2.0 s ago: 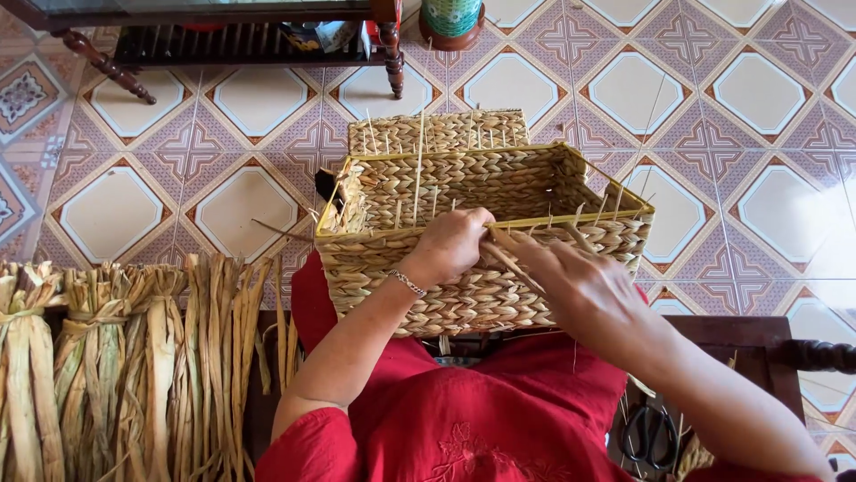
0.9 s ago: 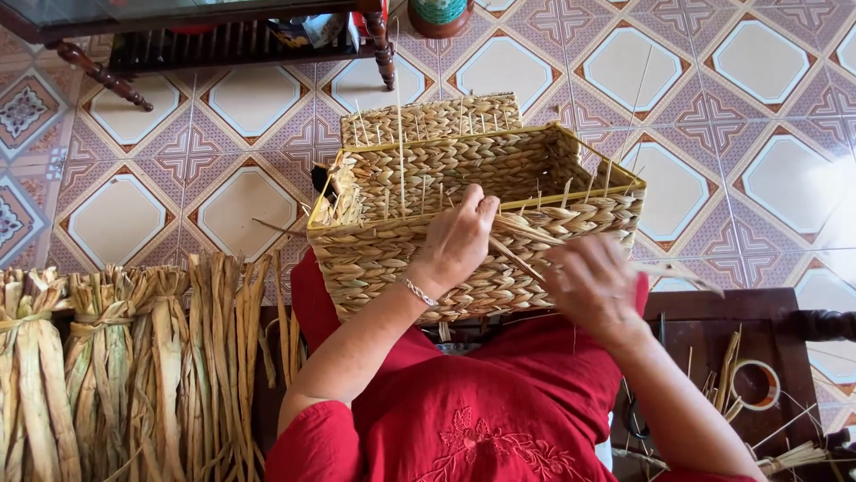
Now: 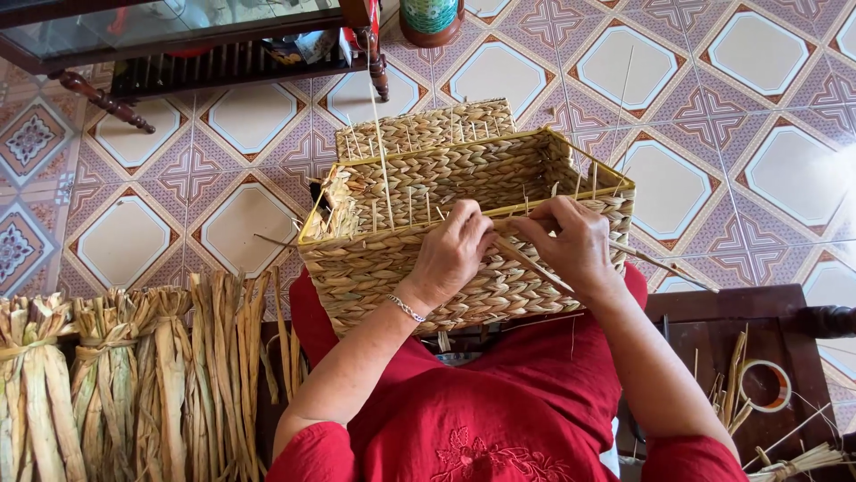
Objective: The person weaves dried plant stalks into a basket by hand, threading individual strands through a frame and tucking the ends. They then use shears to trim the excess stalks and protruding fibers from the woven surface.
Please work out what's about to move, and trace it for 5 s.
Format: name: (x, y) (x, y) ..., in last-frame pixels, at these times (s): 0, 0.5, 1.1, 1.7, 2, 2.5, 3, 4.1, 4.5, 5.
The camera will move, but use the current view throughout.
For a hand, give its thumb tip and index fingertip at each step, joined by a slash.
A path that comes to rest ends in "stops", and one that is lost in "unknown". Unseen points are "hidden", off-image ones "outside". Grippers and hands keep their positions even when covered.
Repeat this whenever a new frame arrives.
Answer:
dried plant stalk weaving strands: (542, 254) (568, 253) (576, 219) (578, 234) (583, 234) (632, 230) (649, 239) (605, 221) (598, 245) (596, 271)
left hand: (495, 237)/(486, 223) (491, 199)/(494, 193) (519, 245)/(511, 224) (500, 206)/(498, 210) (510, 199)/(507, 169) (517, 236)/(524, 210) (512, 217)/(512, 217) (325, 264)/(276, 252) (324, 235)/(302, 218) (515, 259)/(524, 241)
right hand: (515, 219)/(535, 217) (513, 246)/(528, 229) (539, 212)/(552, 210) (530, 224)/(540, 215) (533, 247)/(541, 214) (535, 209)/(552, 206) (549, 207)/(571, 210) (610, 226)/(618, 219) (623, 249)/(629, 249) (608, 271)/(618, 271)

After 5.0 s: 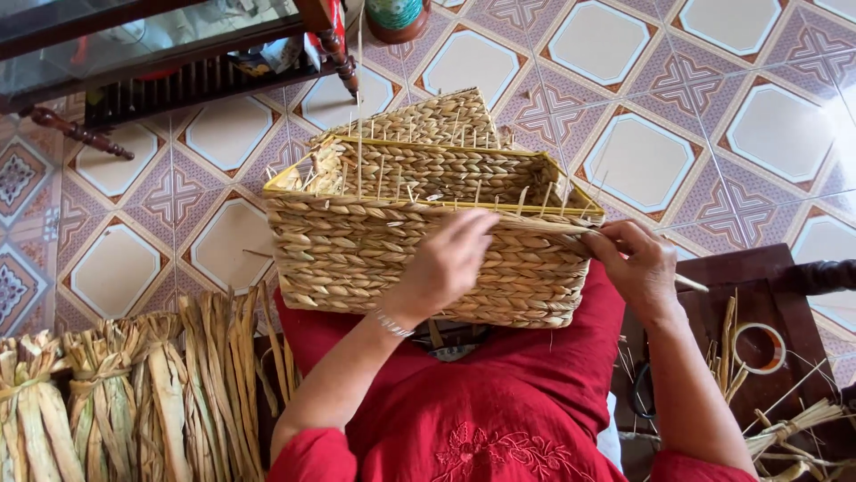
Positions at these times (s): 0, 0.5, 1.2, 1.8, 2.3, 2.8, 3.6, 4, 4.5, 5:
woven rectangular basket with yellow frame: (431, 230) (428, 235) (421, 234) (423, 233) (419, 234) (415, 234) stops
dried plant stalk weaving strands: (578, 237) (593, 239) (571, 237) (562, 253) (571, 244) (564, 240) (564, 252) (578, 250) (575, 248) (557, 251)
left hand: (490, 238)/(495, 219) (509, 239)/(523, 197) (501, 231)/(508, 224) (514, 208)/(508, 208) (510, 214)/(525, 206) (539, 226)/(530, 214) (516, 205)/(515, 201) (517, 217)/(541, 205) (545, 238)/(543, 220) (533, 233)/(525, 232)
right hand: (590, 236)/(600, 233) (596, 231)/(604, 226) (551, 241)/(573, 213) (546, 256)/(557, 242) (567, 249)/(575, 242) (568, 217)/(580, 216) (553, 263)/(569, 246) (579, 255)/(590, 250) (574, 227)/(588, 229) (566, 235)/(583, 242)

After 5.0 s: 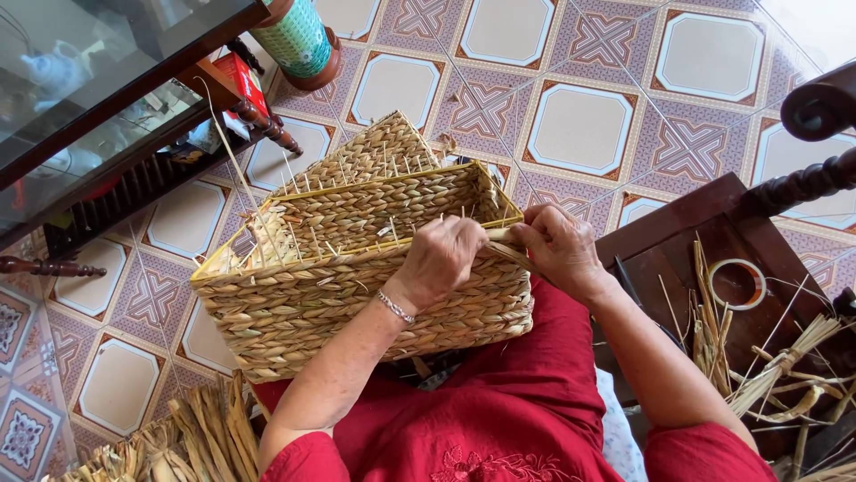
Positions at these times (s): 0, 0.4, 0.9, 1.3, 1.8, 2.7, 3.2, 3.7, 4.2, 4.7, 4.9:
dried plant stalk weaving strands: (511, 246) (520, 259) (524, 242) (527, 251) (523, 253) (543, 254) (527, 262) (521, 262) (523, 264) (523, 257) (520, 256)
left hand: (482, 235)/(474, 237) (488, 214)/(490, 196) (479, 231)/(500, 210) (513, 241)/(501, 228) (498, 232)/(490, 222) (495, 228)/(493, 230) (494, 243)/(490, 236) (480, 238)/(498, 217) (464, 171)/(469, 166) (497, 228)/(491, 233) (495, 220)/(490, 227)
right hand: (516, 228)/(534, 231) (514, 248)/(531, 248) (528, 259)/(535, 250) (531, 211)/(538, 210) (523, 232)/(538, 236) (568, 266)/(576, 260) (505, 270)/(510, 258) (506, 266)/(512, 247) (499, 265)/(505, 246) (520, 261)/(531, 233) (518, 260)/(526, 235)

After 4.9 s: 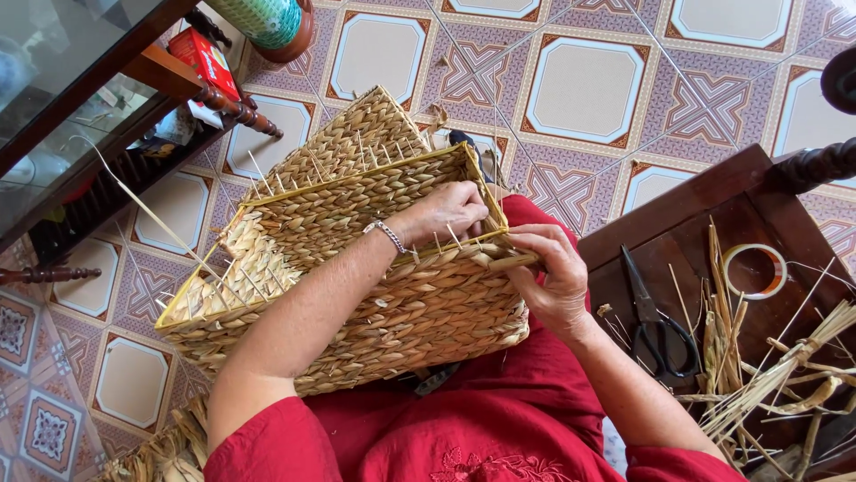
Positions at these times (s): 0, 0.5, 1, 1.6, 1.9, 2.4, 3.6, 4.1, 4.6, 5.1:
woven rectangular basket with yellow frame: (353, 273) (352, 274) (356, 276) (348, 284) (348, 284) (348, 282) (344, 285) (350, 283) (313, 306) (351, 281)
dried plant stalk weaving strands: (508, 257) (478, 226) (508, 246) (505, 259) (505, 263) (511, 265) (523, 246) (538, 232) (435, 239) (243, 329)
left hand: (485, 213)/(480, 220) (440, 152)/(440, 160) (497, 222)/(493, 226) (495, 251)/(493, 252) (498, 250)/(482, 251) (491, 234)/(493, 238) (450, 140)/(473, 183) (527, 214)/(501, 214) (387, 201)/(372, 224) (138, 303)/(134, 337)
right hand: (507, 261)/(512, 236) (501, 269)/(501, 256) (517, 256)/(510, 236) (514, 249)/(510, 240) (512, 253)/(506, 242) (513, 245)/(513, 245) (604, 199)/(594, 188) (556, 245)/(545, 240) (528, 210)/(528, 187) (506, 208)/(505, 175)

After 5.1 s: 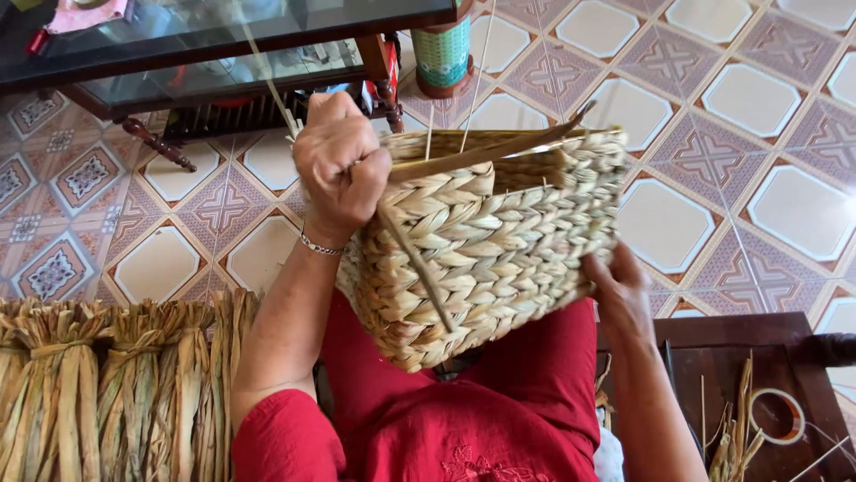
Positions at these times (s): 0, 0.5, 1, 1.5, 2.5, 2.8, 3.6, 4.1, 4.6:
woven rectangular basket with yellow frame: (475, 234) (481, 256) (443, 283) (449, 290) (446, 287) (461, 280) (462, 282) (451, 287) (467, 276)
dried plant stalk weaving strands: (428, 208) (392, 275) (381, 300) (380, 318) (392, 320) (402, 317) (413, 279) (421, 272) (426, 282)
left hand: (375, 149)/(352, 171) (343, 221)/(357, 232) (353, 310)/(354, 276) (372, 297)/(368, 275) (392, 283)/(383, 281) (397, 273)/(382, 277) (398, 282)/(398, 272) (420, 281)/(413, 268) (419, 260)/(407, 270)
right hand: (587, 255)/(590, 234) (595, 308)/(625, 280) (578, 321)/(607, 296) (400, 339)/(381, 327) (420, 278)/(425, 265) (429, 290)/(445, 301) (434, 289)/(441, 230) (440, 276)/(426, 259) (446, 286)/(460, 296)

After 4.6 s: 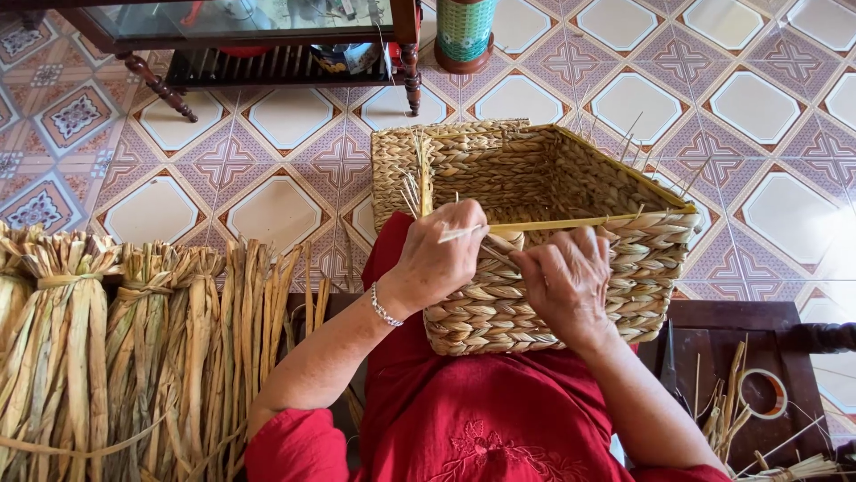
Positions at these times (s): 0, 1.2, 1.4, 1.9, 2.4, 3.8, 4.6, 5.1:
dried plant stalk weaving strands: (495, 244) (503, 243) (499, 240) (492, 255) (508, 254) (502, 256) (495, 266) (498, 260)
left hand: (487, 222)/(475, 230) (490, 245)/(496, 230) (485, 262)/(495, 235) (461, 185)/(469, 182) (511, 245)/(513, 246) (511, 243)/(507, 243) (501, 255)/(505, 252) (490, 248)/(497, 252)
right hand: (513, 251)/(531, 259) (515, 251)/(518, 235) (514, 260)/(507, 236) (518, 280)/(503, 245) (519, 274)/(524, 245) (520, 269)/(519, 246) (518, 276)/(507, 257) (511, 264)/(515, 254)

